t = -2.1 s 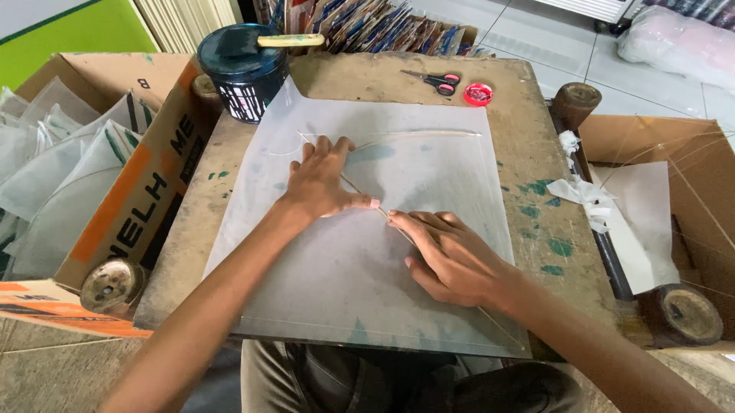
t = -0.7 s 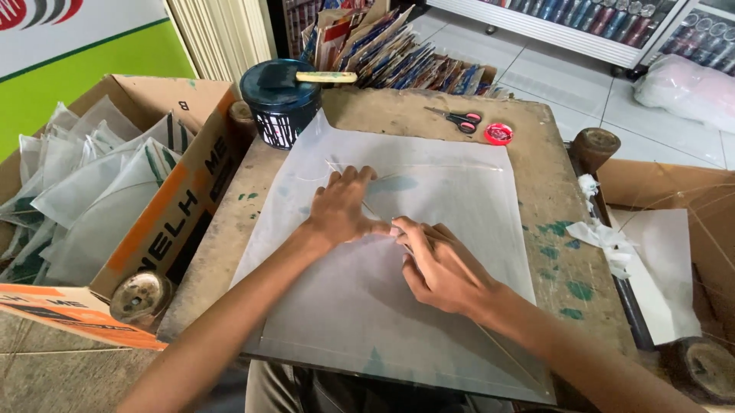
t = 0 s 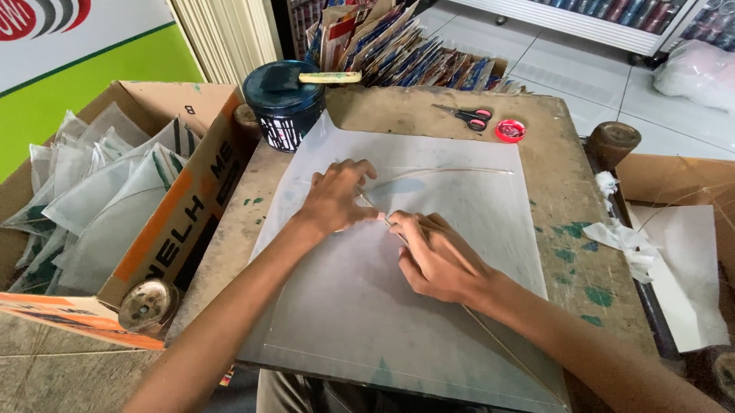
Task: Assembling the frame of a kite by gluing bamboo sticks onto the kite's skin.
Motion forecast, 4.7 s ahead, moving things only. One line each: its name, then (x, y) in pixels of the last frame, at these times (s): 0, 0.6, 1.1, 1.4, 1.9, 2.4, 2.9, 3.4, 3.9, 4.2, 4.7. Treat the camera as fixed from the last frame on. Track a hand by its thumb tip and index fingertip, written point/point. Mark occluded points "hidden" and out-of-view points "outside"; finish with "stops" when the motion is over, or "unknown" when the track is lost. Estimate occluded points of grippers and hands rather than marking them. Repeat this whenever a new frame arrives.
bamboo kite frame with string: (407, 245) (404, 242) (406, 241) (405, 242) (403, 240) (400, 236) stops
left hand: (376, 220)/(373, 180) (376, 217)/(363, 185) (377, 217)/(360, 197) (377, 218)/(361, 197) (368, 206)/(361, 198) (337, 204)/(351, 193) (329, 204)/(347, 185) (326, 204)/(343, 175) (325, 201)/(338, 167) (323, 200)/(337, 165) (323, 198)/(334, 173)
right hand: (403, 248)/(391, 230) (398, 239)/(384, 219) (397, 239)/(381, 216) (396, 239)/(387, 226) (402, 241)/(381, 216) (392, 229)/(363, 196) (380, 223)/(353, 189) (376, 222)/(350, 185) stops

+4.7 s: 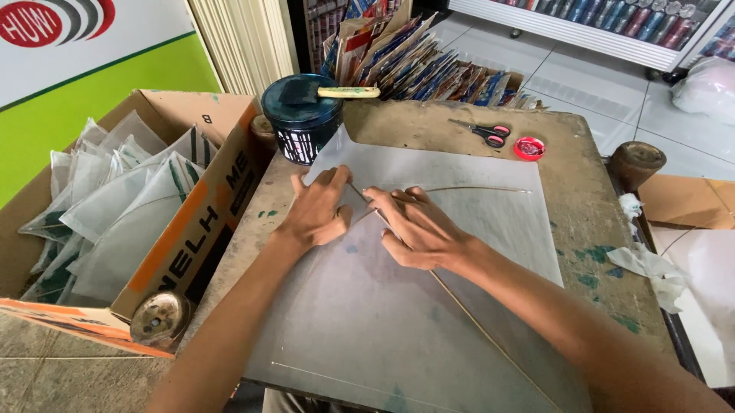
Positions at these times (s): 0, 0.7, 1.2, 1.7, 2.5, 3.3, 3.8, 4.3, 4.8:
bamboo kite frame with string: (413, 250) (411, 247) (411, 249) (412, 251) (414, 263) stops
left hand: (337, 212)/(348, 187) (351, 213)/(356, 204) (361, 213)/(356, 206) (363, 217)/(362, 199) (479, 189)/(475, 177) (493, 192)/(495, 190) (494, 191)/(497, 188) (495, 196)/(500, 190) (495, 201)/(501, 189)
right hand: (389, 234)/(366, 198) (398, 239)/(369, 196) (401, 237)/(369, 196) (415, 231)/(396, 189) (536, 179)/(553, 156) (536, 174)/(559, 157) (537, 173)/(559, 155) (535, 178)/(556, 155) (534, 179)/(557, 155)

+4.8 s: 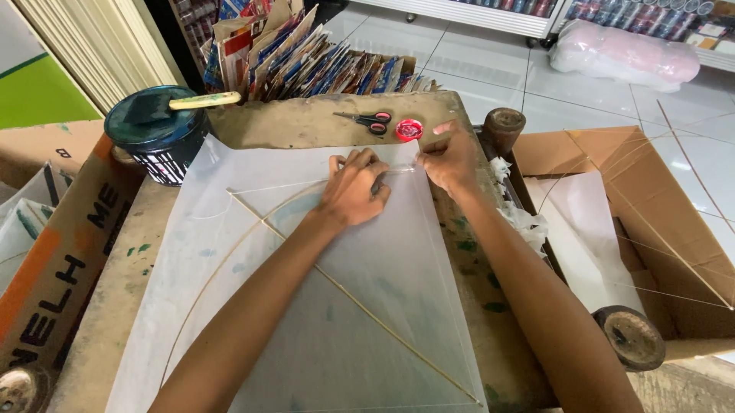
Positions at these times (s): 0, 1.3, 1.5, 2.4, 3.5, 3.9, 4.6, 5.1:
left hand: (382, 187)/(387, 174) (391, 196)/(392, 180) stops
right hand: (418, 159)/(433, 132) (425, 155)/(441, 130) (419, 149)/(429, 123) (423, 179)/(403, 136) (427, 180)/(401, 144) (428, 180)/(403, 145) (430, 177)/(411, 141) (428, 181)/(407, 148)

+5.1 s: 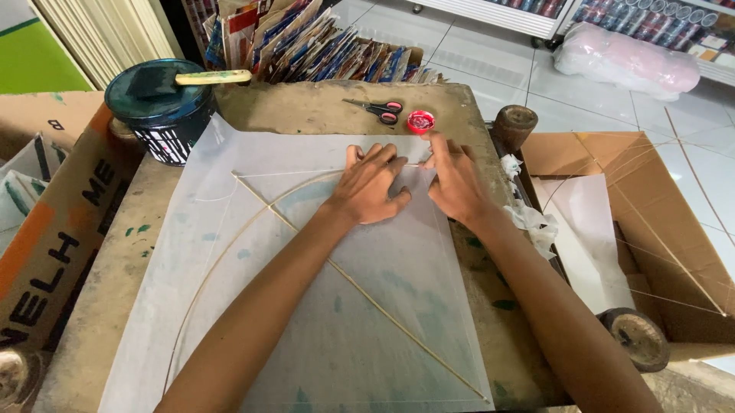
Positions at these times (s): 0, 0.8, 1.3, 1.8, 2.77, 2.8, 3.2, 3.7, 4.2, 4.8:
bamboo kite frame with string: (327, 257) (327, 256) (327, 257) (326, 256) (327, 255) (328, 256) (327, 256) (323, 255) (306, 256) (285, 258)
left hand: (405, 191)/(403, 168) (401, 191)/(400, 176) (399, 190)/(401, 173) (396, 190)/(402, 174) (385, 167)/(396, 155) (383, 165)/(394, 152) (367, 153)/(381, 140) (328, 178)/(342, 171) (222, 222)/(253, 220) (144, 330)/(169, 319)
right hand: (440, 175)/(421, 140) (436, 177)/(418, 138) (440, 171)/(422, 134) (438, 171)/(417, 138) (443, 167)/(426, 133) (442, 170)/(425, 134) (437, 173)/(415, 140) (431, 171)/(408, 141) (297, 224)/(278, 205) (209, 300)/(189, 298)

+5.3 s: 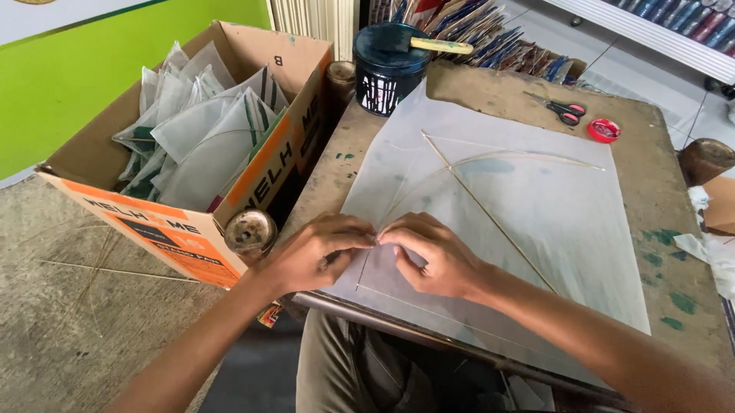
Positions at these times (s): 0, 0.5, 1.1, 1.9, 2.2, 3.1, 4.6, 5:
left hand: (352, 245)/(375, 249) (351, 256)/(370, 262) (345, 261)/(371, 267) (348, 257)/(367, 270) (345, 254)/(367, 271) (342, 259)/(372, 269) (341, 253)/(373, 265) (336, 251)/(372, 265)
right hand: (394, 244)/(376, 244) (397, 243)/(375, 236) (391, 267)/(367, 268) (393, 283)/(357, 275) (382, 288)/(343, 271) (393, 286)/(364, 266) (398, 308)/(368, 293) (396, 305)/(363, 290)

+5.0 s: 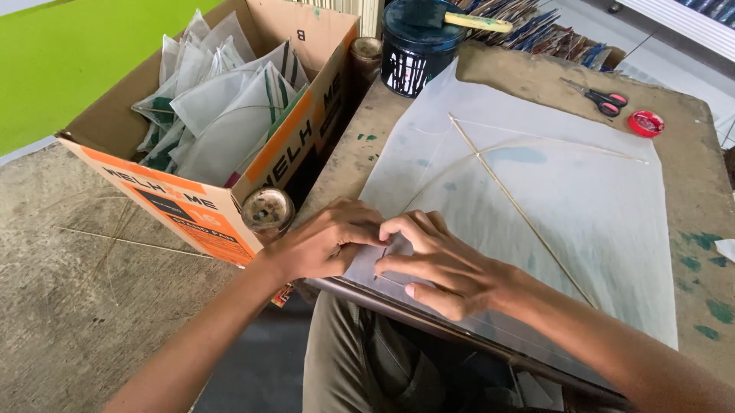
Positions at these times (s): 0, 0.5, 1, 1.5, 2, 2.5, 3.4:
left hand: (357, 237)/(393, 253) (359, 239)/(393, 254) (358, 243)/(393, 253) (370, 254)/(393, 248) (369, 260)/(380, 250) (372, 272)/(364, 268) (387, 278)/(378, 255)
right hand: (416, 296)/(383, 279) (424, 283)/(384, 272) (424, 285)/(381, 270) (424, 279)/(378, 249) (425, 283)/(386, 252) (429, 283)/(389, 249) (436, 250)/(415, 204)

